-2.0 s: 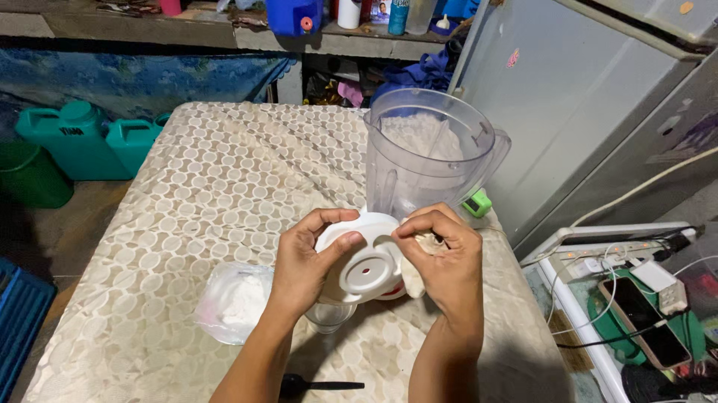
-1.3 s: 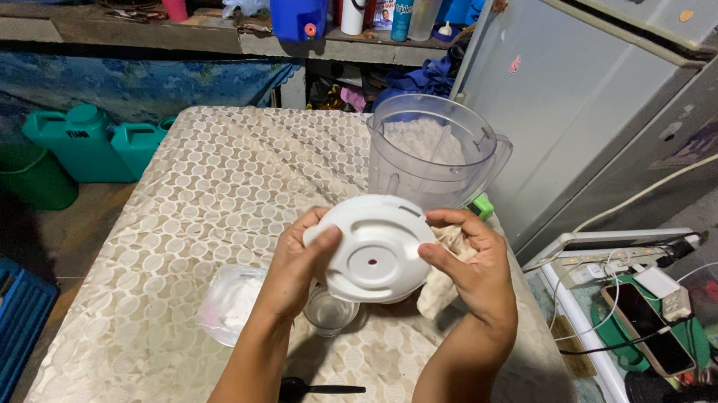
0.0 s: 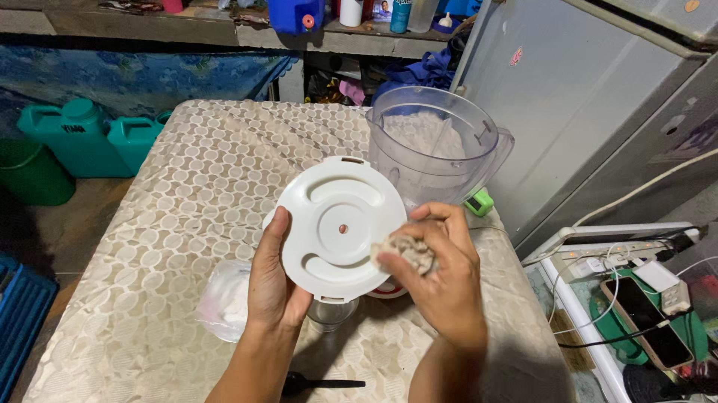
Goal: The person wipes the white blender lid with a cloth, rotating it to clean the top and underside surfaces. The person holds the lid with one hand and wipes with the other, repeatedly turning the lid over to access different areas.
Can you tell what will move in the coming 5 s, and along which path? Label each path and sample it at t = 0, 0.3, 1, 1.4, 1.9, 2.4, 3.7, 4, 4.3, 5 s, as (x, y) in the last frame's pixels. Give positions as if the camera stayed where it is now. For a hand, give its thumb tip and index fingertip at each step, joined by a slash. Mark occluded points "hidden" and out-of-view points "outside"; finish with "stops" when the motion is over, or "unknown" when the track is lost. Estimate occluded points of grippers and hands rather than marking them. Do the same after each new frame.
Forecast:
white round blender lid: (341, 228) (347, 232) (355, 238) (350, 232) (342, 229) (340, 226) (343, 226) (343, 225) (344, 227) (352, 239)
beige wiping cloth: (406, 253) (419, 244) (424, 232) (420, 243) (415, 275) (408, 282) (410, 274) (387, 291) (404, 282) (432, 265)
left hand: (280, 213)/(304, 199) (290, 215)/(315, 200) (303, 218)/(322, 202) (293, 213)/(318, 199) (283, 212)/(306, 201) (281, 213)/(303, 201) (285, 218)/(306, 202) (285, 217)/(309, 204) (287, 217)/(307, 203) (301, 220)/(321, 206)
right hand: (379, 256)/(397, 233) (397, 251)/(406, 227) (405, 233)/(416, 210) (401, 248)/(408, 225) (393, 282)/(394, 256) (386, 284)/(388, 267) (388, 276)/(396, 257) (368, 298)/(368, 281) (382, 288)/(384, 269) (416, 261)/(423, 248)

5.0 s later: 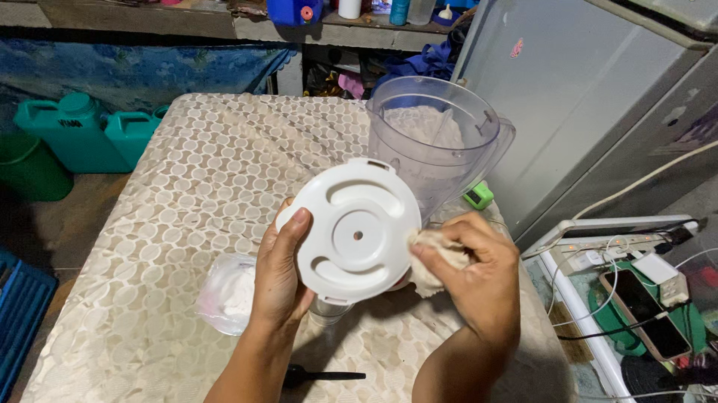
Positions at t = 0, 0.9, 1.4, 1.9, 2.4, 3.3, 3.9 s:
white round blender lid: (355, 232) (367, 249) (369, 256) (369, 256) (369, 254) (376, 261) (374, 261)
beige wiping cloth: (434, 257) (440, 251) (437, 242) (407, 241) (426, 249) (420, 244) (430, 267)
left hand: (303, 212)/(323, 199) (332, 222)/(342, 215) (347, 236)/(352, 229) (351, 236)/(354, 229) (351, 237)/(354, 232) (363, 247)/(364, 237) (354, 241)/(358, 233)
right hand: (418, 254)/(426, 241) (423, 244)/(432, 229) (417, 244)/(426, 223) (405, 253)/(403, 227) (408, 254)/(408, 228) (420, 250)/(417, 234) (421, 265)/(412, 242)

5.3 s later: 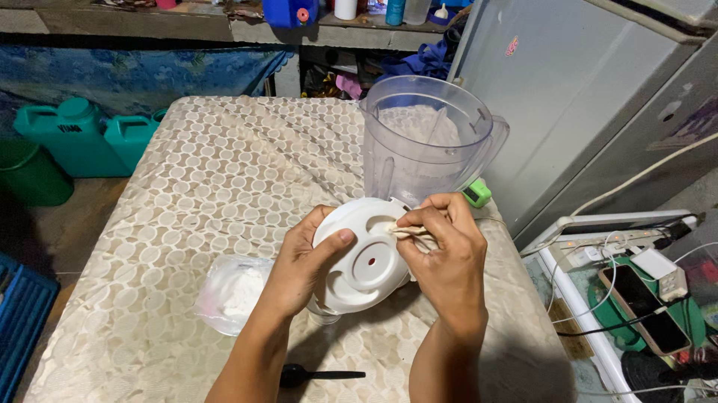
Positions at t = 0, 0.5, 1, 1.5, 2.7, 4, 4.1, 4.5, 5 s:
beige wiping cloth: (413, 234) (414, 238) (429, 236) (419, 236) (425, 242) (408, 234) (399, 233) (379, 242) (364, 256)
left hand: (349, 232)/(352, 227) (363, 240)/(366, 231) (347, 232)/(350, 223) (358, 246)/(360, 234) (358, 247)/(357, 238) (353, 234)/(355, 245) (343, 225)/(346, 248) (337, 223)/(348, 240) (341, 229)/(351, 242)
right hand: (404, 235)/(406, 217) (402, 236)/(407, 219) (428, 228)/(439, 214) (408, 223)/(418, 205) (411, 228)/(420, 214) (390, 232)/(390, 213) (386, 237)/(378, 221) (373, 248)/(366, 230) (360, 261)/(353, 250)

